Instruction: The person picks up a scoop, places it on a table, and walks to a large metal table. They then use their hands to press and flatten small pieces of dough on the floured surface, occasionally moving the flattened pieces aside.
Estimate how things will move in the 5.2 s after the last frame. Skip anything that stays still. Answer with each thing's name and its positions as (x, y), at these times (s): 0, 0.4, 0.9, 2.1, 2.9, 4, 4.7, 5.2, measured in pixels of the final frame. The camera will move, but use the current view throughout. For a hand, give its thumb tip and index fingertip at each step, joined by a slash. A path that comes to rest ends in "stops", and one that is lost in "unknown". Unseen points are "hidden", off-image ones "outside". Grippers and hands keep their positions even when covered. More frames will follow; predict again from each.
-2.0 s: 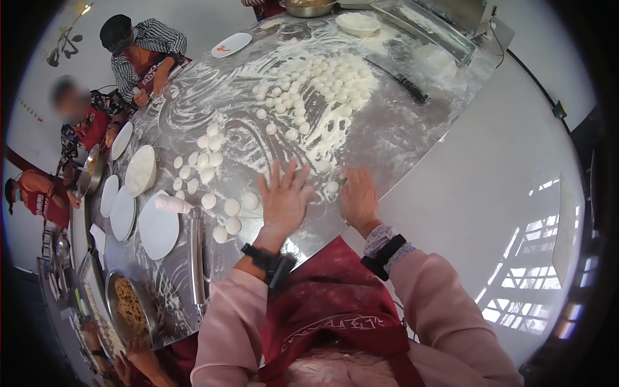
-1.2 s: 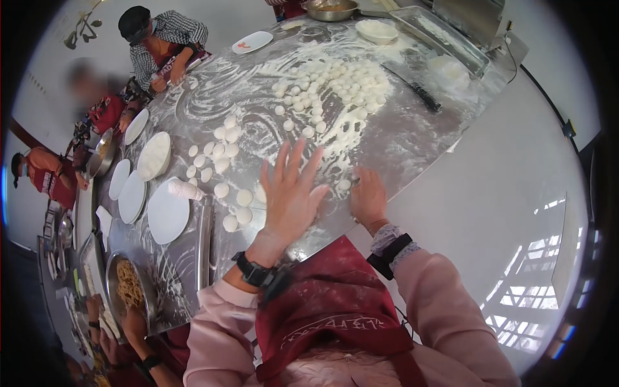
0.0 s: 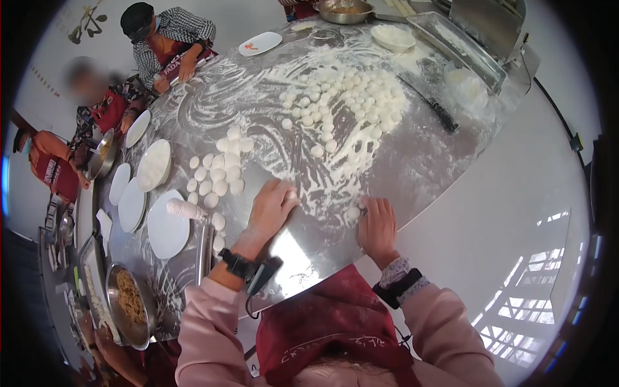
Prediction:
small white dough ball: (354, 212) (355, 213) (376, 196) stops
small white dough piece: (291, 196) (272, 199) (247, 201) stops
small white dough piece: hidden hidden hidden hidden (293, 232) (259, 240) stops
small white dough piece: hidden hidden hidden hidden hidden (336, 216) (287, 228) (252, 235)
left hand: (294, 200)/(292, 189) (304, 203)/(298, 176) (313, 161)/(315, 144) (307, 122)/(296, 106) (294, 234)/(295, 219) (331, 220)/(339, 204) (330, 207)/(329, 175) (343, 232)/(349, 217)
right hand: (365, 216)/(363, 200) (358, 221)/(358, 204) (371, 203)/(377, 188) stops

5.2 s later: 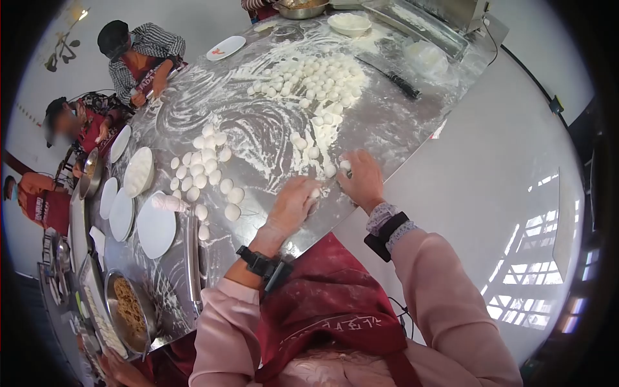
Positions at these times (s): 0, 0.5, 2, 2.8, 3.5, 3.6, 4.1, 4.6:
small white dough piece: (315, 193) hidden hidden (238, 193) stops
small white dough piece: hidden hidden hidden (279, 192) (288, 166) (283, 163) (279, 187) (276, 175)
left hand: (316, 201)/(319, 185) (304, 175)/(291, 141) (278, 158)/(273, 133) (281, 193)/(284, 183) (289, 172)/(291, 166) (288, 168)/(288, 161) (280, 194)/(277, 181) (277, 181)/(276, 169)

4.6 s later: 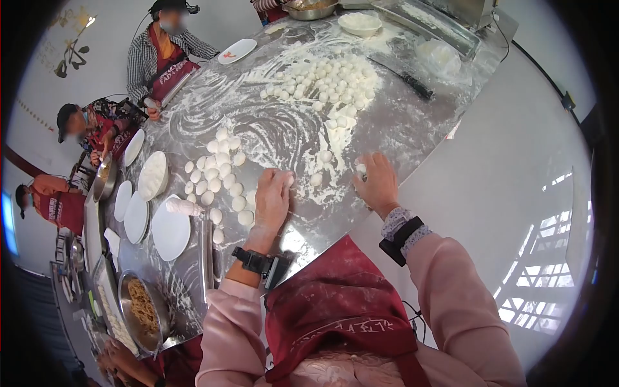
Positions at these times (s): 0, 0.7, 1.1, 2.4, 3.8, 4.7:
small white dough piece: (290, 180) (291, 176) hidden (272, 174) stops
small white dough piece: (316, 180) (316, 180) (316, 180) (315, 188) hidden (275, 189)
left hand: (291, 185)/(290, 174) (291, 177)/(291, 164) (307, 147)/(298, 123) (319, 196)/(314, 182) (303, 166)/(295, 138) (339, 166)/(332, 135)

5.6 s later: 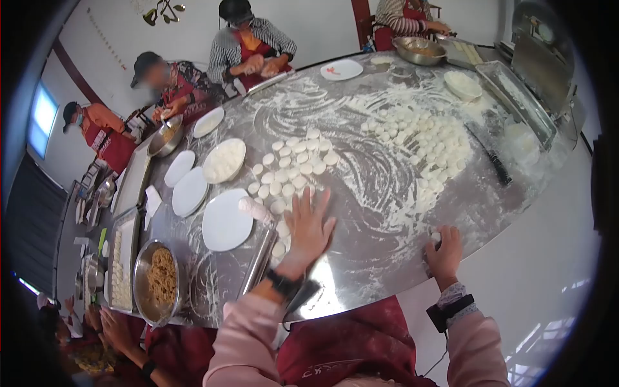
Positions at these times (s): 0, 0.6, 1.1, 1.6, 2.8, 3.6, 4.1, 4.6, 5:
small white dough piece: hidden hidden hidden hidden (377, 235) (377, 235) (377, 235) (379, 239) (321, 237)
small white dough piece: hidden hidden hidden hidden (371, 231) (362, 221) (359, 219) (355, 222) (351, 224)
left hand: (329, 216)/(321, 189) (321, 175)/(317, 158) (363, 136)/(359, 119) (417, 192)/(424, 171) (340, 260)/(334, 239) (368, 229)/(368, 221) (359, 223)/(363, 219) (380, 245)/(377, 235) (324, 244)/(323, 232)

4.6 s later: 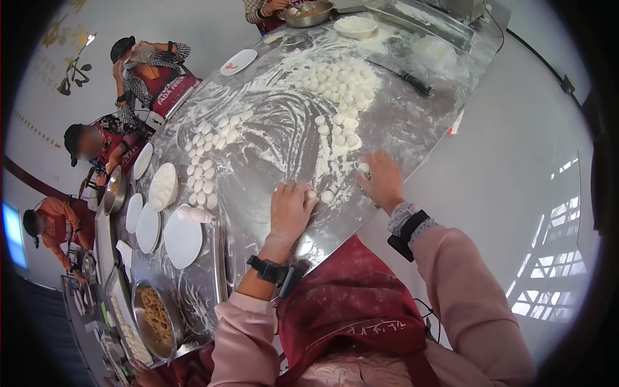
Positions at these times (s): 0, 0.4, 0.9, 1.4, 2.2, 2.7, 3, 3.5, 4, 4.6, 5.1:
small white dough piece: (311, 194) (258, 215) (252, 213) (244, 210) stops
small white dough piece: (280, 188) (279, 191) (279, 191) (289, 198) (302, 201) (301, 201) (301, 202) hidden hidden (258, 205) (258, 205)
small white dough piece: (287, 187) (287, 187) (287, 187) (287, 187) (287, 187) (287, 187) (287, 187) (287, 187) (287, 187) (320, 195) hidden
small white dough piece: (327, 196) (327, 196) (327, 196) (327, 196) (341, 196) (340, 201) (339, 203) (339, 203) (309, 227) hidden hidden
left hand: (311, 198)/(303, 190) (262, 219)/(256, 209) (264, 184)/(252, 165) (291, 203)/(288, 191) (300, 204)/(302, 195) (301, 206)/(303, 192) (302, 208)/(300, 196) (310, 172)/(299, 150) (271, 191)/(262, 170) (333, 199)/(319, 171) (314, 179)/(300, 149)
right hand: (360, 175)/(365, 162) (361, 175)/(363, 160) (362, 173)/(364, 160) (342, 182)/(340, 161) (347, 203)/(342, 188) (342, 211)/(341, 190) (343, 212)/(340, 192) (340, 216)/(340, 197) (310, 236)/(309, 219) (340, 199)/(337, 182) (332, 201)/(330, 183)

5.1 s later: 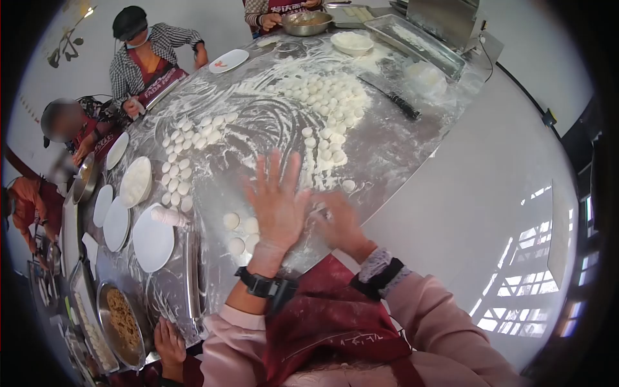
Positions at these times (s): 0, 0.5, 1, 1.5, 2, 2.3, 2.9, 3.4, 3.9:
small white dough ball: (348, 186) (373, 170) stops
small white dough piece: hidden hidden hidden (284, 213) (270, 218) hidden hidden hidden (248, 217)
small white dough piece: hidden hidden hidden (294, 193) (294, 193) (294, 193) (287, 195) stops
left hand: (302, 192)/(291, 160) (273, 174)/(265, 150) (340, 182)/(341, 161) (280, 218)/(283, 203) (268, 222)/(258, 205) (277, 183)/(259, 158) (288, 206)/(290, 190) (288, 179)/(280, 155) (303, 221)/(302, 208)
right hand: (316, 215)/(316, 197) (368, 177)/(370, 165) stops

